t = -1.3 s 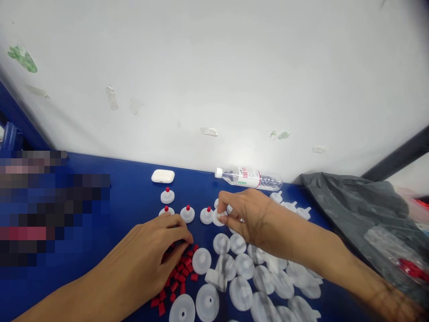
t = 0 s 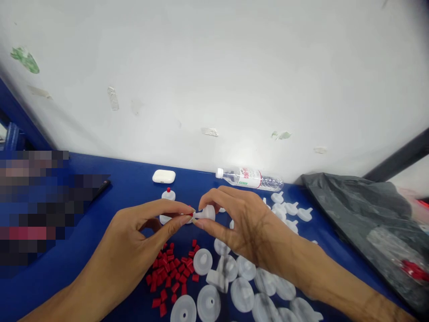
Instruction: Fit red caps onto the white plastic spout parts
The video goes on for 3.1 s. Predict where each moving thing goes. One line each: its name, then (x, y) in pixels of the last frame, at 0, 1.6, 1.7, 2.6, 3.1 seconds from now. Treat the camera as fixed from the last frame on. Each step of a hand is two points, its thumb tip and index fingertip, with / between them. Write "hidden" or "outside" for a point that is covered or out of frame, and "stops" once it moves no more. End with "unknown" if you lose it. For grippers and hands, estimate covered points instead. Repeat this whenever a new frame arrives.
white plastic spout: (206, 214) (192, 223) (193, 221) (198, 228) (198, 228)
white plastic spout: (217, 280) (217, 280) (217, 280) (217, 280) (211, 230)
small red cap: (190, 216) hidden hidden (200, 220) (200, 220)
right hand: (194, 225)/(200, 214) (174, 238)/(181, 221) (183, 231)/(183, 219) (206, 262)/(203, 261) (215, 230)/(207, 238)

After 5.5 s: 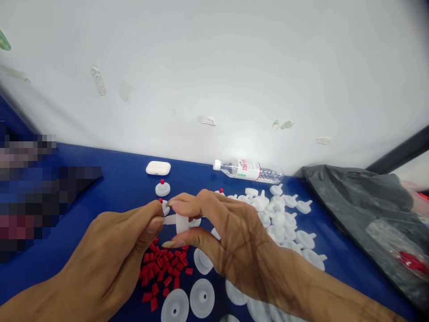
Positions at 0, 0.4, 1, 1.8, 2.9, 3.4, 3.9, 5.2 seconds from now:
white plastic spout: (181, 222) (174, 219) (172, 212) hidden hidden (175, 196) stops
white plastic spout: (203, 260) (203, 260) (203, 260) (200, 217) (185, 207) (187, 198) (180, 213) (178, 205)
white spout with red cap: (217, 197) (217, 197) (204, 190) stops
small red cap: hidden hidden (171, 205) (176, 189) stops
small red cap: hidden hidden hidden hidden hidden (172, 198) hidden (172, 208)
right hand: (167, 226)/(172, 218) (193, 214)/(199, 188) (198, 205)/(195, 191) (196, 218)/(185, 218) (181, 213)/(169, 198) (186, 204)/(181, 191) (183, 220)/(169, 206) (201, 210)/(197, 210)

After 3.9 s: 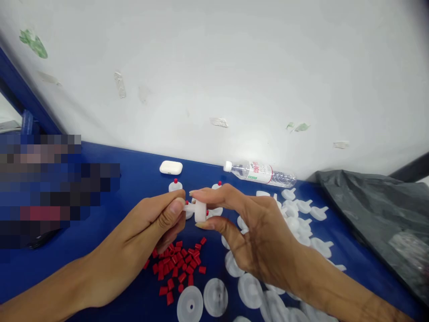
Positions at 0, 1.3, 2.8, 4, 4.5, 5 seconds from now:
white plastic spout: (198, 211) (191, 204) (190, 210) stops
white plastic spout: (227, 241) (227, 241) (222, 222) (210, 208) (206, 222) (213, 208)
white spout with red cap: (216, 210) (216, 201) hidden hidden hidden hidden
left hand: (187, 198)/(176, 232) (184, 209)/(181, 212) (188, 224)/(193, 230) (190, 209)/(191, 217) unknown
right hand: (202, 218)/(189, 203) (214, 210)/(210, 210) (199, 238)/(209, 223) (198, 224)/(201, 199) (195, 221)/(189, 224) (209, 211)/(200, 209)

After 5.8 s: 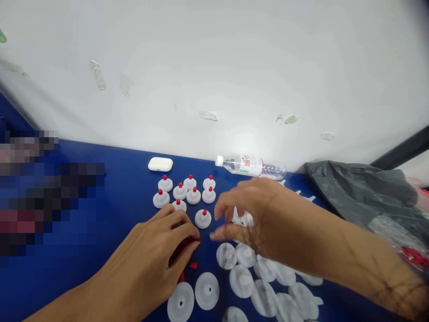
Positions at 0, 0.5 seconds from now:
right hand: (214, 235)/(217, 222) (227, 260)/(221, 247)

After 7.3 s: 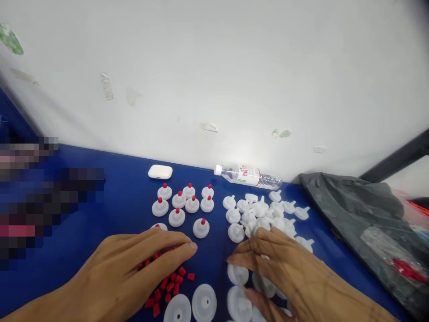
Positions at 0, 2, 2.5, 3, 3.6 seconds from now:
white plastic spout: (238, 271) hidden (209, 276) (232, 241) (224, 240)
small red cap: hidden hidden hidden (224, 246) (229, 235)
left hand: (140, 258)/(187, 249) (167, 275)/(194, 268) (175, 282)/(200, 290) (164, 235)/(185, 244) (154, 261)/(183, 265)

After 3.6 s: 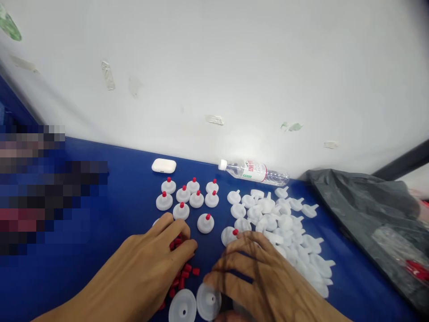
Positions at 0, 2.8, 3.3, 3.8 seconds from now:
white plastic spout: (208, 301) hidden (219, 246) (219, 246)
white plastic spout: (246, 302) (246, 302) (245, 285) (234, 275)
left hand: (159, 254)/(188, 259) (178, 232)/(188, 228) (181, 225)/(183, 232) (179, 224)/(185, 235)

